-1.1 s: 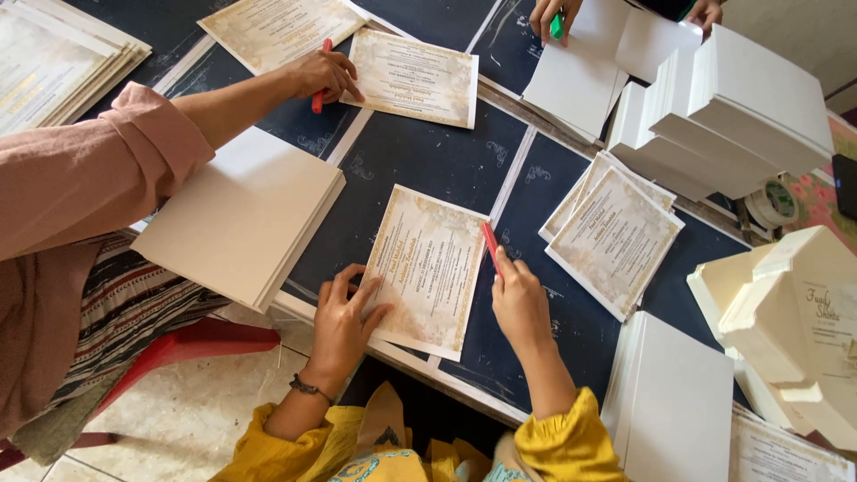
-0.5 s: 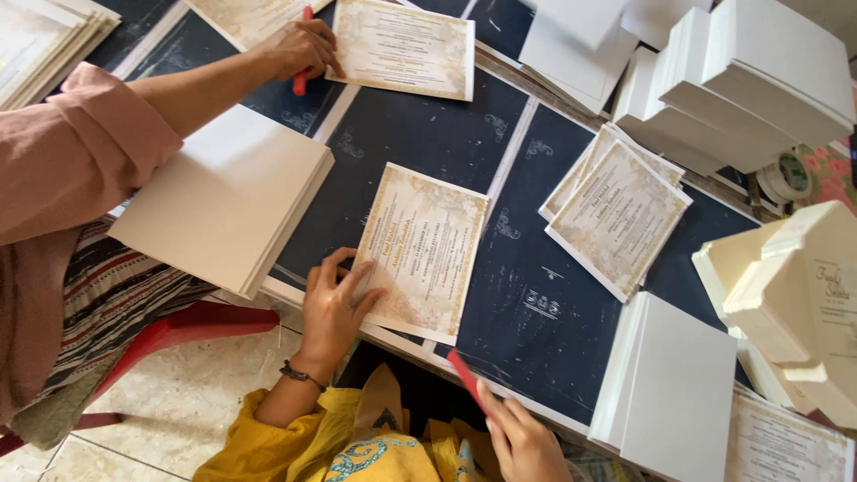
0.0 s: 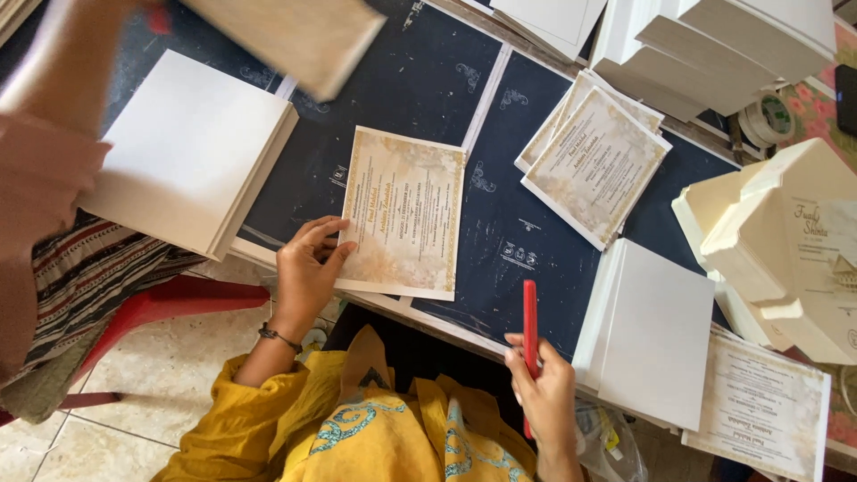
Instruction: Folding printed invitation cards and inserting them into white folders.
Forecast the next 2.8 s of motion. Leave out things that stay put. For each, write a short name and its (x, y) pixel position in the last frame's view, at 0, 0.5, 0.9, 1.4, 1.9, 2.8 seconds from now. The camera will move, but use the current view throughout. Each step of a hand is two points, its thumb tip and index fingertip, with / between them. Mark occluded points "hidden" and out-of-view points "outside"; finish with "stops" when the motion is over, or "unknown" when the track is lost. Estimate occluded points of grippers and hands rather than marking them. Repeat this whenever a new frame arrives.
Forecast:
printed invitation card: (402, 213) (451, 219) (496, 246) (631, 206) (611, 165) (611, 152)
red folding stick: (530, 348) (523, 333) (529, 335) (678, 266) (588, 248) (506, 307)
left hand: (352, 244)/(348, 224) (375, 257)/(371, 231) (410, 265)/(415, 239) (425, 255)/(430, 256) (422, 259)/(423, 256) (219, 16)/outside
right hand: (508, 352)/(504, 340) (496, 328)/(490, 320) (503, 332)/(512, 329) (643, 257)/(660, 249) (567, 243)/(586, 235) (496, 302)/(512, 277)

